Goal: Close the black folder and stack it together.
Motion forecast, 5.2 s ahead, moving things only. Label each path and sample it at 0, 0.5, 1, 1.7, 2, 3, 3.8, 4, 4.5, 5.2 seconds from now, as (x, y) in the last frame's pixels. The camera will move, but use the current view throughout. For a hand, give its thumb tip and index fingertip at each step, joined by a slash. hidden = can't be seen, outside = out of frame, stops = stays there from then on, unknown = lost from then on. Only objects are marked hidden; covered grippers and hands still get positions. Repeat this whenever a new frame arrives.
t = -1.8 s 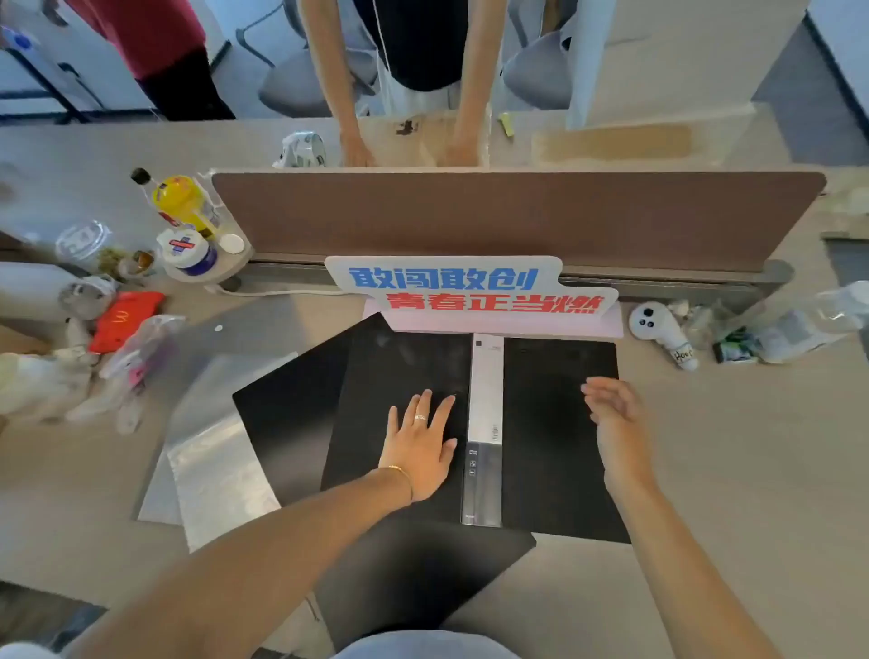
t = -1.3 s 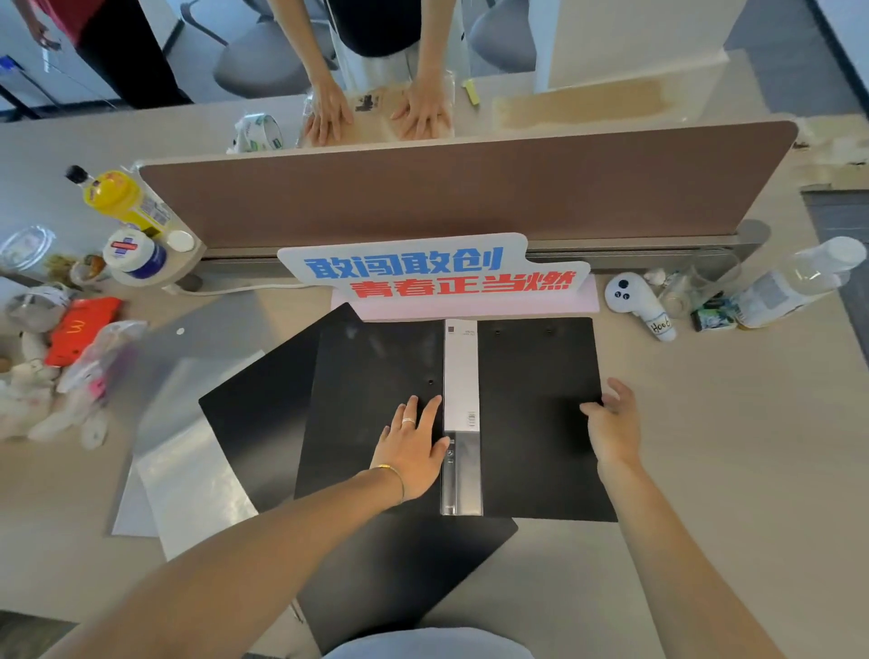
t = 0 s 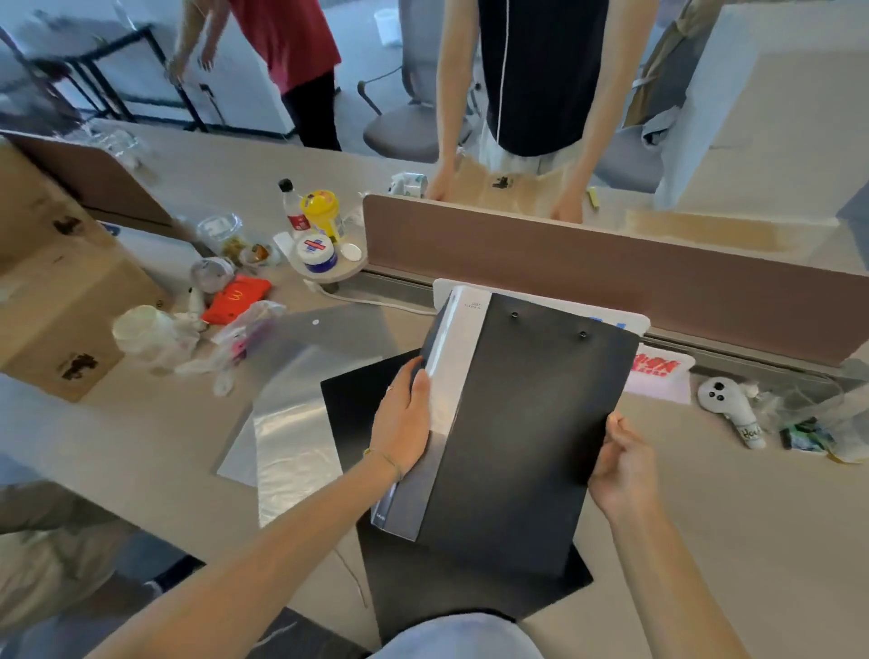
black folder with white spine label: (502, 428) (388, 411) (404, 429) (536, 466) (611, 483) (631, 464) (642, 461) stops
black folder with metal clips: (350, 414) (350, 414) (350, 414) (350, 414) (350, 414) (350, 414) (447, 479) (435, 472) (424, 485) (405, 467)
left hand: (425, 370)/(425, 358) (335, 373)/(327, 366) (342, 385)/(352, 383) (500, 432)/(476, 394) (580, 466)/(552, 403) (606, 459)/(585, 406) (440, 430)/(433, 402) (371, 422)/(364, 400) (304, 430)/(297, 408) (265, 427)/(272, 416)
right hand: (602, 421)/(604, 415) (476, 391)/(474, 383) (477, 413)/(485, 380) (595, 484)/(631, 435) (666, 491)/(700, 454) (670, 478)/(696, 445) (540, 489)/(539, 453) (465, 494)/(480, 457) (413, 521)/(454, 450) (412, 499)/(433, 439)

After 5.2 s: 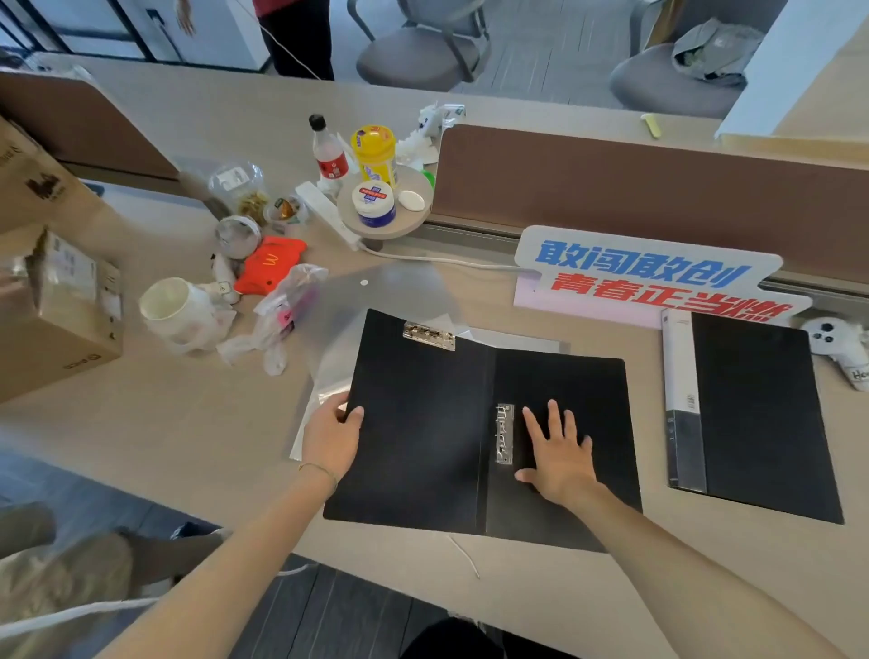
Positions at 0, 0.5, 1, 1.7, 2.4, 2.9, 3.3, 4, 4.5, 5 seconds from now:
black folder with metal clips: (486, 435) (546, 458) (542, 447) (544, 448) (584, 438) (708, 426) (716, 421) (722, 420) (747, 409) (747, 409)
transparent folder with plastic sleeves: (346, 333) (346, 333) (346, 333) (346, 333) (346, 333) (346, 333) (346, 333) (346, 333) (346, 333) (407, 373)
left hand: (357, 409)/(359, 396) (476, 408)/(493, 404) (500, 447)/(491, 434) (504, 411)/(502, 416) (552, 400)/(560, 399) (687, 390)/(669, 387) (695, 389)/(687, 392) (699, 379)/(683, 372) (592, 379)/(592, 357) (393, 408)/(388, 390)
right hand: (516, 471)/(529, 406) (533, 397)/(511, 417) (621, 442)/(633, 399) (629, 473)/(625, 437) (703, 461)/(708, 424) (843, 446)/(836, 419) (852, 439)/(842, 414) (829, 434)/(828, 402) (730, 395)/(733, 360) (545, 407)/(537, 373)

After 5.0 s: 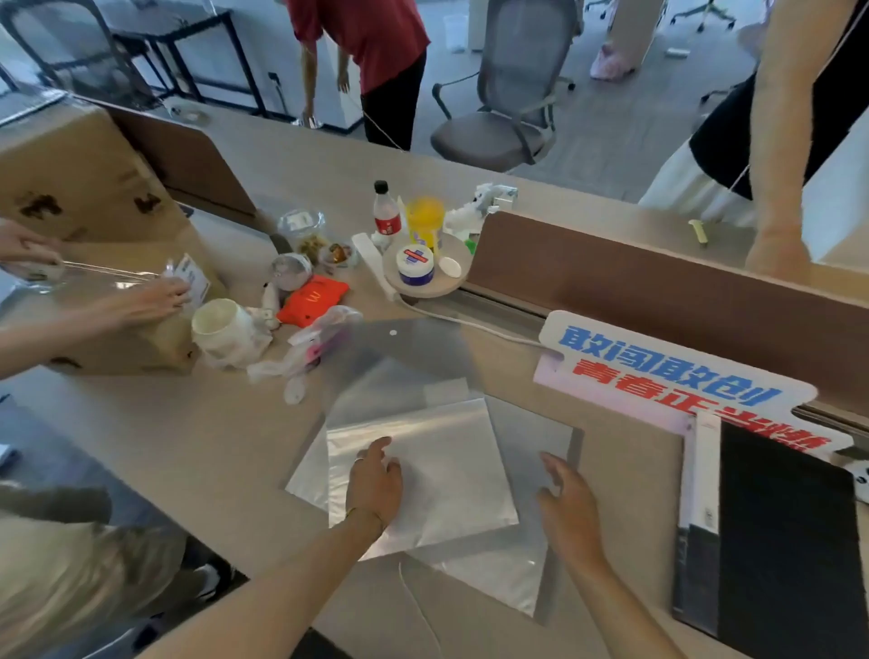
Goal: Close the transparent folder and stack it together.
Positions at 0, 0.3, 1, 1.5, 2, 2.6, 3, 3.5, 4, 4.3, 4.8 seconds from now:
transparent folder with plastic sleeves: (414, 428) (409, 432) (436, 448) (450, 458) (465, 463) (456, 453) (441, 446) (431, 435) (410, 411) (411, 412) (419, 404)
left hand: (391, 462)/(390, 442) (350, 471)/(340, 452) (385, 517)/(394, 510) (410, 530)/(412, 532) (335, 438)/(347, 439) (327, 412)/(352, 407) (308, 406)/(336, 398) (311, 386)/(359, 388) (350, 411)/(401, 403) (366, 419)/(406, 415) (363, 427)/(389, 425)
right hand: (541, 495)/(539, 456) (510, 515)/(511, 480) (514, 527)/(526, 517) (536, 552)/(555, 529) (568, 549)/(590, 517) (561, 534)/(577, 500) (533, 505)/(547, 476) (519, 475)/(530, 436) (401, 365)/(431, 415) (402, 384)/(422, 413) (437, 384)/(449, 404)

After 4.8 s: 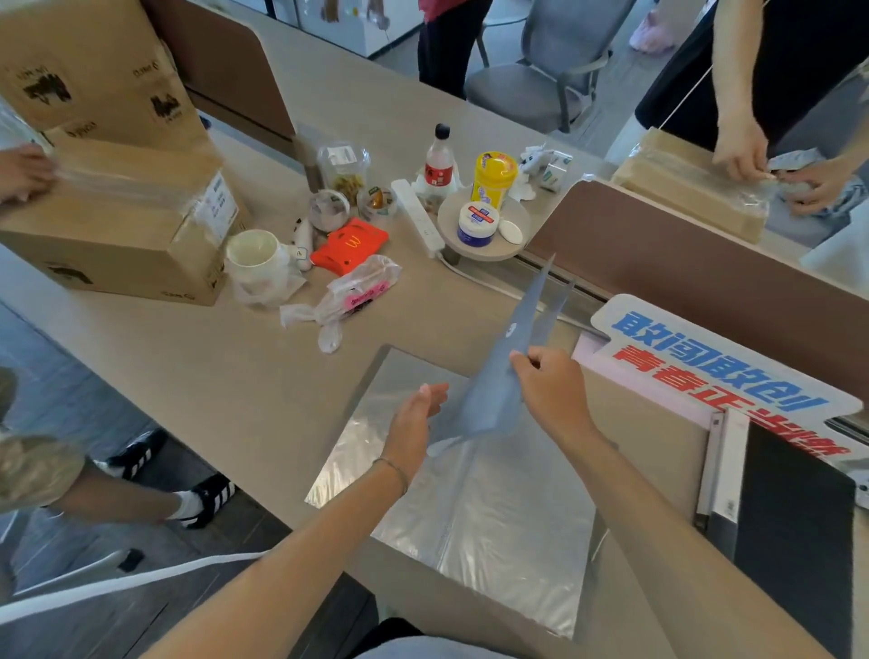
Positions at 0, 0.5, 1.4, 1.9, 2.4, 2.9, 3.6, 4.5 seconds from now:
transparent folder with plastic sleeves: (502, 374) (530, 389) (705, 506) (770, 550) (751, 534) (754, 537) (772, 536) (772, 536)
transparent folder with plastic sleeves: (462, 489) (462, 489) (462, 489) (462, 489) (462, 489) (462, 489) (462, 489) (460, 469)
left hand: (424, 388)/(447, 389) (455, 393)/(466, 397) (659, 475)/(661, 467) (735, 521)/(724, 496) (730, 507)/(718, 490) (737, 504)/(712, 476) (615, 447)/(611, 421) (346, 442)/(353, 430)
right hand: (516, 355)/(532, 378) (581, 409)/(572, 386) (843, 573)/(833, 575) outside (867, 612)/(856, 585) outside/(857, 576) (756, 521)/(748, 477) (455, 487)/(462, 459)

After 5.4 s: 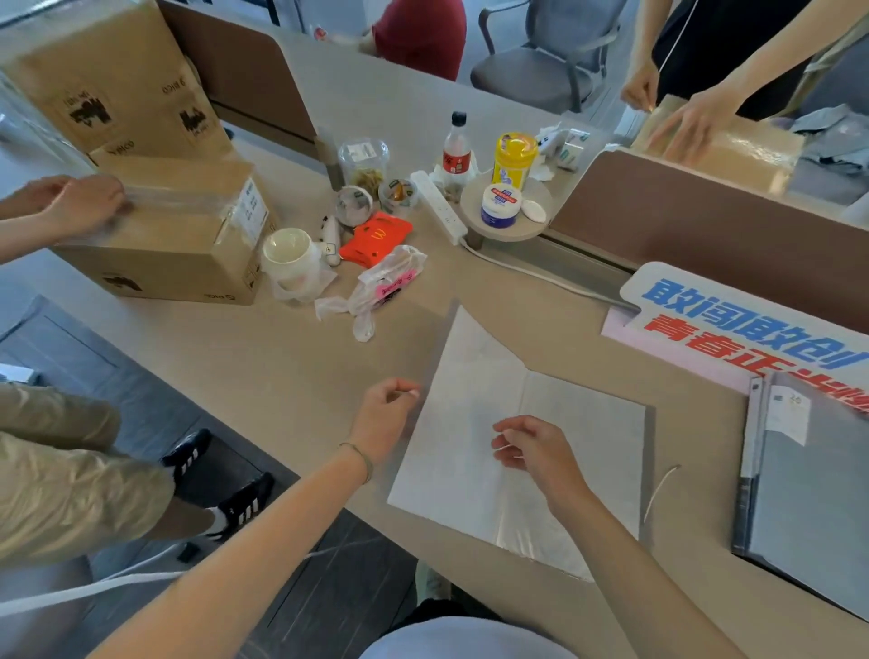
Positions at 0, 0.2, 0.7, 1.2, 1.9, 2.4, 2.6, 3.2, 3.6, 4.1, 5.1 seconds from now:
transparent folder with plastic sleeves: (513, 455) (543, 472) (578, 473) (585, 481) (575, 478) (608, 458) (638, 445) (788, 481) (797, 498) (779, 495) (834, 487)
left hand: (413, 393)/(422, 395) (459, 409)/(475, 409) (526, 462)/(547, 449) (518, 473)/(531, 464) (548, 446)/(536, 440) (653, 426)/(642, 415) (697, 418)/(691, 408) (791, 433)/(781, 421) (806, 469)/(782, 443) (789, 460)/(770, 433) outside
right hand: (512, 436)/(497, 434) (507, 397)/(504, 425) (629, 445)/(634, 460) (685, 493)/(681, 459) (667, 509)/(676, 478) (684, 499)/(688, 477) (720, 489)/(721, 467) outside outside outside outside

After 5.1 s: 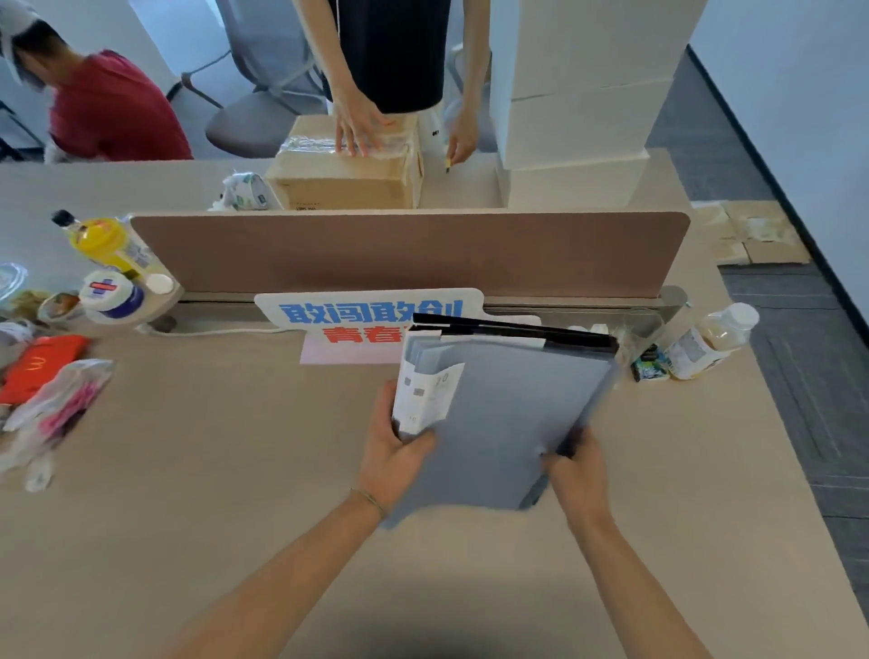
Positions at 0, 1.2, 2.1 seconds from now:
transparent folder with plastic sleeves: (496, 421) (297, 446) (207, 417)
left hand: (430, 438)/(423, 392) (232, 442)/(238, 425) (162, 399)/(154, 381)
right hand: (537, 461)/(547, 435) (379, 450)/(374, 454) (273, 414)/(275, 422)

